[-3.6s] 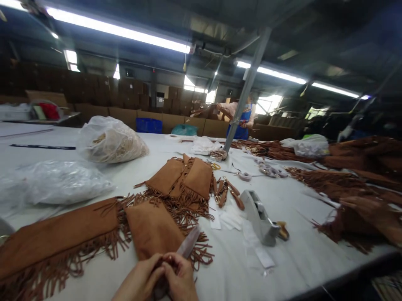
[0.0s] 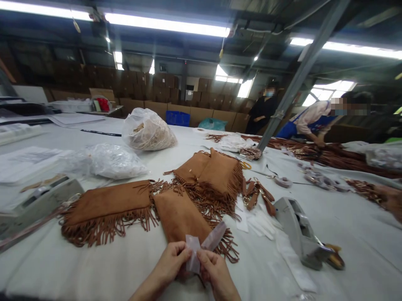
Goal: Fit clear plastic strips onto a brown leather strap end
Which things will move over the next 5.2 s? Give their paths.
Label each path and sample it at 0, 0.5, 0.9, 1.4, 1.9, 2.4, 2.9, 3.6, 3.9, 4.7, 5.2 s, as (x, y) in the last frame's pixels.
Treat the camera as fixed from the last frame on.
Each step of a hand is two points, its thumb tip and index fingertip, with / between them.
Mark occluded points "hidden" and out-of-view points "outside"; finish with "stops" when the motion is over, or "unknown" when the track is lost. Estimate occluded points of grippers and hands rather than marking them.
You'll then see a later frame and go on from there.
clear plastic strip: (193, 253) (202, 247) (199, 240) (201, 240) (198, 240) (195, 239) (194, 236) (192, 233) (189, 233) (194, 239) (195, 238)
left hand: (194, 246)/(191, 258) (188, 245)/(189, 246) (189, 252)/(192, 251) (191, 255)/(194, 265) (190, 255)/(195, 245) (189, 249)/(191, 253) (187, 249)/(191, 248) (187, 244)/(185, 249) (187, 248)/(186, 250) (185, 246)/(182, 250) (180, 259)/(183, 242)
right hand: (198, 249)/(194, 263) (204, 244)/(202, 258) (199, 240)/(199, 256) (203, 240)/(201, 258) (201, 242)/(198, 260) (198, 239)/(198, 259) (197, 237)/(192, 255) (191, 246)/(198, 234) (192, 247)/(189, 248) (193, 242)/(189, 249) (190, 239)/(187, 240)

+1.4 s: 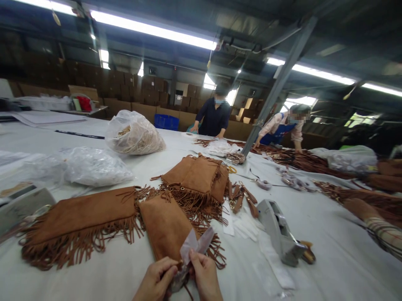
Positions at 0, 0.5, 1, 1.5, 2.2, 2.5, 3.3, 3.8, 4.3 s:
plastic-wrapped brown leather strap: (201, 246) (200, 244) (200, 243) (200, 243) (202, 239) (199, 243) (201, 242) (201, 242) (202, 237)
clear plastic strip: (189, 247) (187, 247) (184, 247) (182, 243) (180, 240) (177, 241) (183, 246) (183, 245) (185, 235)
left hand: (179, 264)/(182, 274) (178, 264)/(183, 252) (177, 258)/(179, 261) (175, 258)/(179, 257) (175, 252)/(173, 258) (175, 256)/(174, 259) (173, 255)/(170, 259) (167, 269)/(170, 251) (170, 256)/(172, 260)
right hand: (191, 247)/(189, 266) (190, 248)/(186, 268) (186, 246)/(186, 267) (185, 244)/(180, 264) (179, 254)/(186, 241) (181, 255)/(177, 256) (181, 250)/(177, 257) (178, 246)/(175, 248) (179, 239)/(178, 248)

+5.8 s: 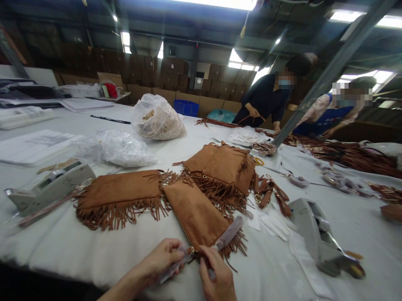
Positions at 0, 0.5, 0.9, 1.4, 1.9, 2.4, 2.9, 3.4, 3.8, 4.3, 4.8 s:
clear plastic strip: (176, 266) (178, 275) (178, 270) (179, 275) (184, 263) (186, 259) (192, 251) (196, 244) (208, 237) stops
left hand: (188, 255)/(187, 254) (188, 262)/(186, 244) (188, 256)/(187, 242) (190, 252)/(187, 244) (191, 250)/(191, 246) (189, 249)/(196, 247) unknown
right hand: (201, 261)/(195, 249) (192, 256)/(188, 256) (192, 258)/(187, 257) (196, 251)/(194, 256) (199, 247)/(195, 243) (195, 259)/(188, 248) unknown

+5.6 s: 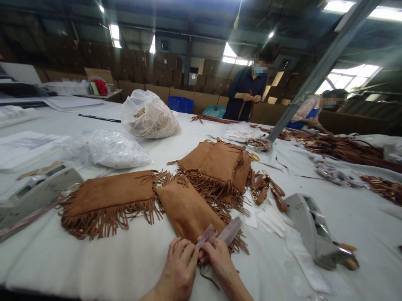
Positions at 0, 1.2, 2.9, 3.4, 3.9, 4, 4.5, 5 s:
plastic-wrapped brown leather strap: (229, 234) (232, 233) hidden hidden (233, 242) (231, 242) (231, 234) (231, 231)
clear plastic strip: (205, 238) (210, 236) hidden hidden (211, 233) (209, 234) (210, 231) (210, 230)
left hand: (194, 260)/(204, 249) (202, 245)/(202, 251) unknown

